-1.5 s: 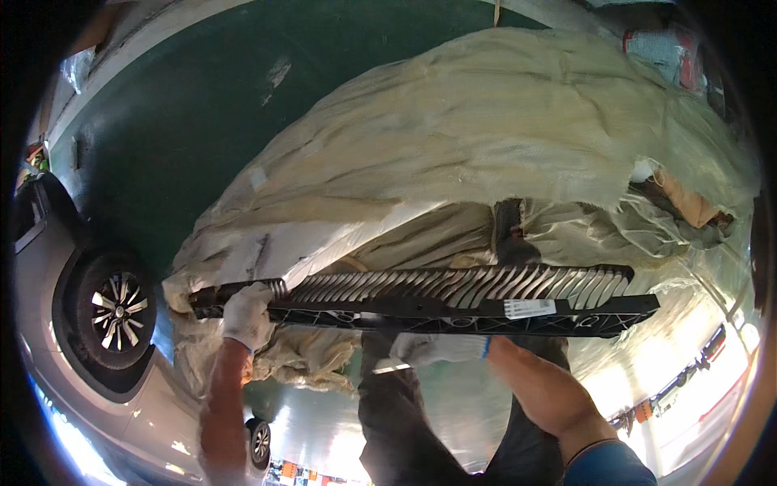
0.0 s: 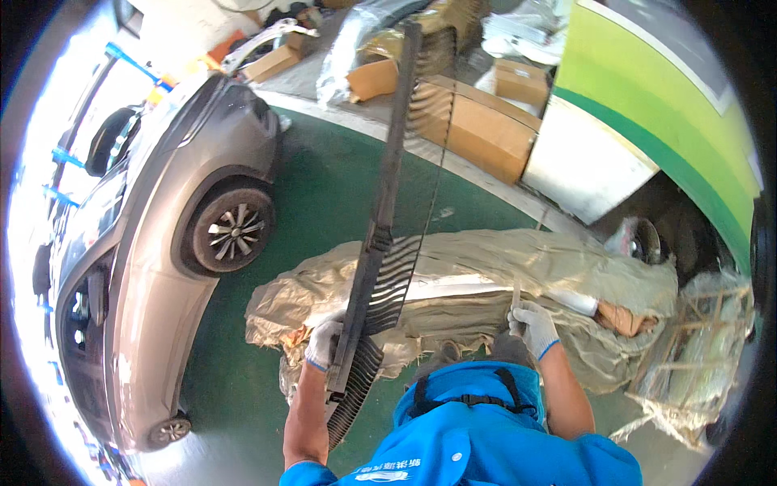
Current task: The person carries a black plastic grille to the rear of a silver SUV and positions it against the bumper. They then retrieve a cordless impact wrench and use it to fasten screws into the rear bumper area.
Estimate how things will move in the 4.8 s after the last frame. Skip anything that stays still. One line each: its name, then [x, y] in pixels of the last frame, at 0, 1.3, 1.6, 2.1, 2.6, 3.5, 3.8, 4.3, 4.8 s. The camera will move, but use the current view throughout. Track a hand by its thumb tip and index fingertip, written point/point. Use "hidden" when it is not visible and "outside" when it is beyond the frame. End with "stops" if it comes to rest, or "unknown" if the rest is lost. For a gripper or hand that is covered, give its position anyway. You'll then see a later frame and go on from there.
black plastic grille: [380, 261] [371, 305] [376, 305] [387, 290] [408, 264] [443, 289] [438, 346] [424, 442] outside
thin metal blade: [515, 304] [521, 193] [526, 159] [501, 106] [492, 110] [476, 116] hidden hidden hidden
left hand: [341, 326]/[356, 317] [367, 362]/[374, 352] [369, 347]/[376, 341] [389, 350]/[393, 343] [428, 284]/[439, 288] [482, 350]/[491, 341] [483, 411]/[478, 406] [541, 457]/[529, 450] outside
right hand: [516, 311]/[514, 311] [525, 219]/[524, 217] [539, 188]/[537, 183] [521, 123]/[519, 124] [501, 129]/[503, 131] [459, 227]/[452, 234] [433, 332]/[420, 345] [355, 414]/[362, 427] [328, 448]/[336, 445]

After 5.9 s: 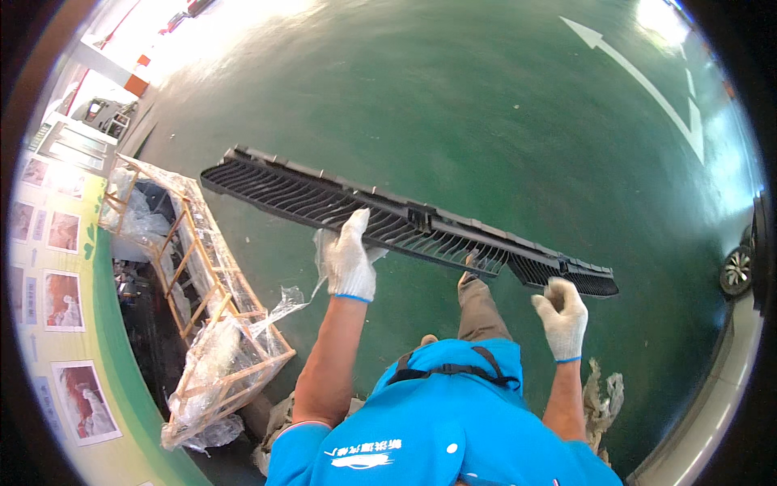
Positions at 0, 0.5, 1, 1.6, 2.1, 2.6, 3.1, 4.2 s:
black plastic grille: [467, 243] outside [420, 46] [406, 33] [386, 38] [389, 41] [367, 30] [333, 15]
strip of clear plastic wrap: [324, 252] [322, 214] [322, 214] [322, 214] [322, 214] [322, 214] hidden hidden
left hand: [362, 214]/[356, 207] [433, 74]/[397, 49] [353, 95]/[344, 69] [352, 58]/[350, 42] [310, 56]/[310, 63] [337, 36]/[334, 36] [310, 29]/[311, 32] [339, 19]/[339, 15]
right hand: [538, 303]/[551, 285] [475, 60]/[475, 56] [458, 37]/[459, 35] [455, 32]/[450, 32] [454, 37]/[449, 36] [475, 56]/[471, 54] [443, 43]/[441, 42] [371, 18]/[377, 14]

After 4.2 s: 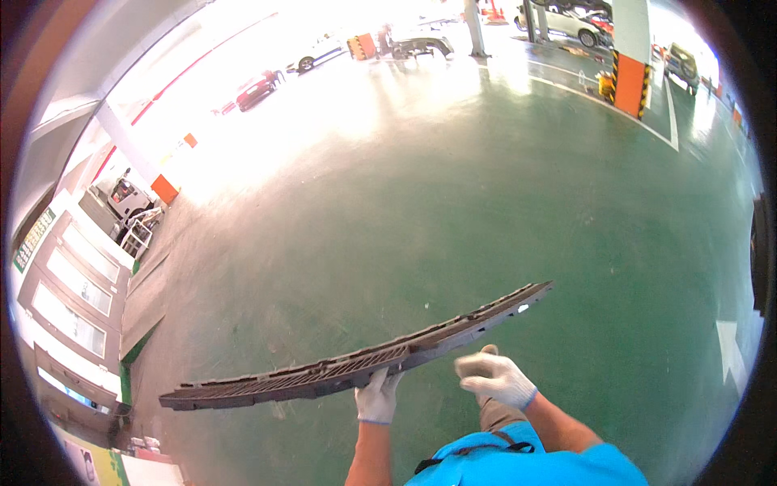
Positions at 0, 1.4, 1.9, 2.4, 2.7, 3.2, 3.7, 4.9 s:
black plastic grille: [370, 362] [355, 269] [357, 206] [332, 212] [334, 225] [343, 214] [438, 284] [441, 162]
left hand: [386, 369]/[379, 358] [301, 301]/[304, 295] [310, 247]/[317, 242] [305, 219]/[312, 212] [310, 233]/[315, 227] [304, 236]/[311, 234] [353, 291]/[367, 286] [395, 172]/[403, 172]
right hand: [467, 384]/[461, 359] [404, 260]/[397, 261] [414, 172]/[407, 177] [419, 189]/[414, 185] [417, 211]/[411, 204] [404, 189]/[400, 192] [507, 297]/[490, 291] [560, 243]/[561, 248]

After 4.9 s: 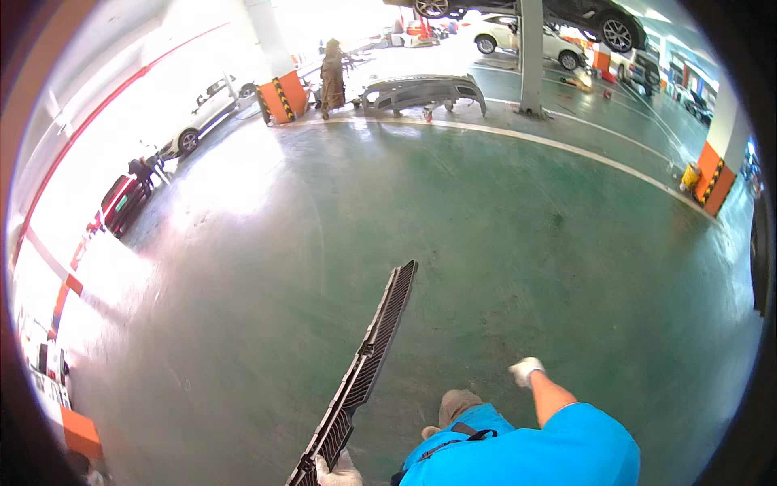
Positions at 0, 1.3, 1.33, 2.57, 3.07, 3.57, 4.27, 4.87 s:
black plastic grille: [350, 401] [236, 252] [235, 248] [213, 191] [213, 179] [222, 169] [267, 135] [317, 111]
left hand: [314, 458]/[319, 447] [212, 267]/[218, 269] [211, 261]/[216, 264] [191, 200]/[194, 203] [194, 184]/[199, 187] [210, 170]/[214, 171] [262, 134]/[264, 135] [313, 110]/[315, 112]
right hand: [510, 374]/[513, 376] [360, 273]/[361, 271] [360, 273]/[361, 271] [272, 200]/[274, 203] [245, 160]/[250, 163] [256, 184]/[255, 185] [285, 161]/[287, 163] [312, 154]/[312, 154]

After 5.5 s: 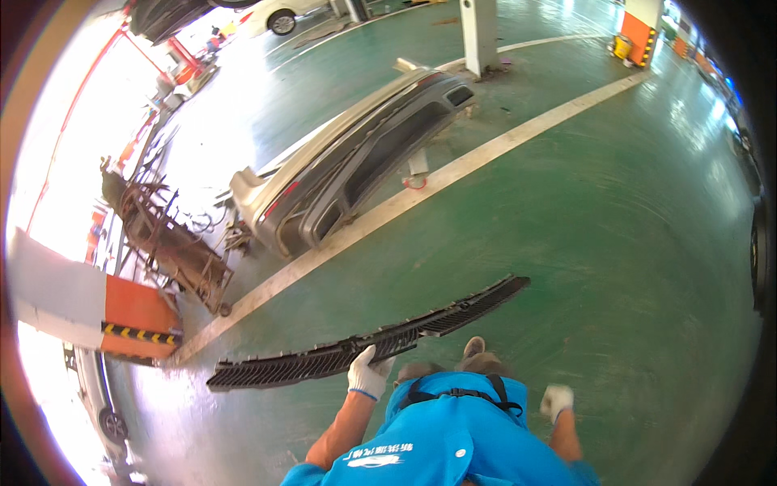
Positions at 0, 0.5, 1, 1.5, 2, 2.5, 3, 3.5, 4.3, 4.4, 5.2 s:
black plastic grille: [395, 340] [424, 229] [429, 142] [445, 110] [446, 100] [446, 99] [457, 109] [474, 141] [475, 169] [474, 171] [458, 165]
left hand: [369, 350]/[375, 346] [392, 240]/[397, 237] [391, 150]/[396, 150] [414, 115]/[419, 119] [411, 99]/[416, 104] [413, 103]/[417, 105] [424, 117]/[429, 118] [450, 155]/[454, 159] [457, 193]/[461, 194] [459, 195]/[463, 196] [436, 193]/[438, 195]
right hand: [542, 408]/[546, 405] [544, 229]/[544, 229] [538, 233]/[543, 233] [503, 103]/[498, 112] [489, 99]/[485, 105] [484, 94]/[483, 101] [491, 99]/[490, 106] [502, 118]/[504, 126] [492, 131]/[492, 144] [491, 130]/[492, 143] [483, 134]/[481, 143]

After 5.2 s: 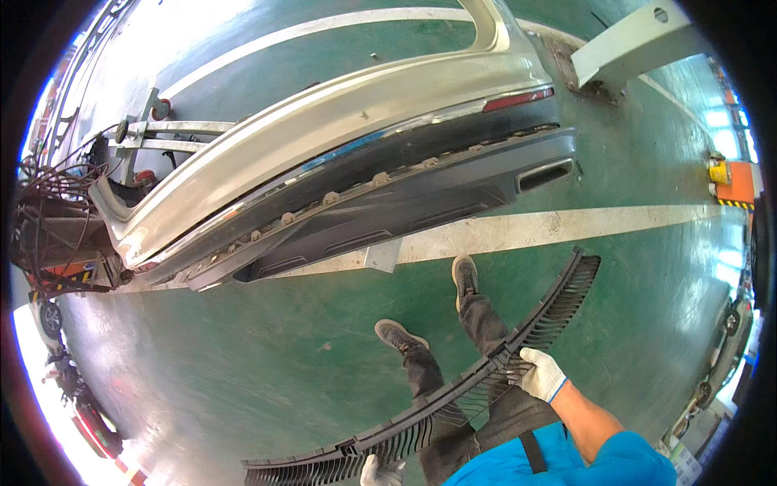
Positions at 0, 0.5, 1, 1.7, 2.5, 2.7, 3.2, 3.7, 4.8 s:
black plastic grille: [443, 407] [472, 385] [488, 368] [468, 375] [403, 457] [377, 469] outside outside [142, 433]
left hand: [374, 461]/[378, 453] [395, 440]/[399, 432] [408, 419]/[412, 413] [382, 427]/[390, 416] [363, 483]/[365, 470] outside/[353, 482] outside outside [153, 473]/[154, 469]
right hand: [529, 353]/[515, 355] [555, 327]/[545, 332] [566, 322]/[556, 325] [558, 320]/[545, 313] [513, 384]/[478, 362] [452, 419]/[429, 403] [277, 472]/[278, 466] [188, 467]/[197, 468] [167, 403]/[172, 407]

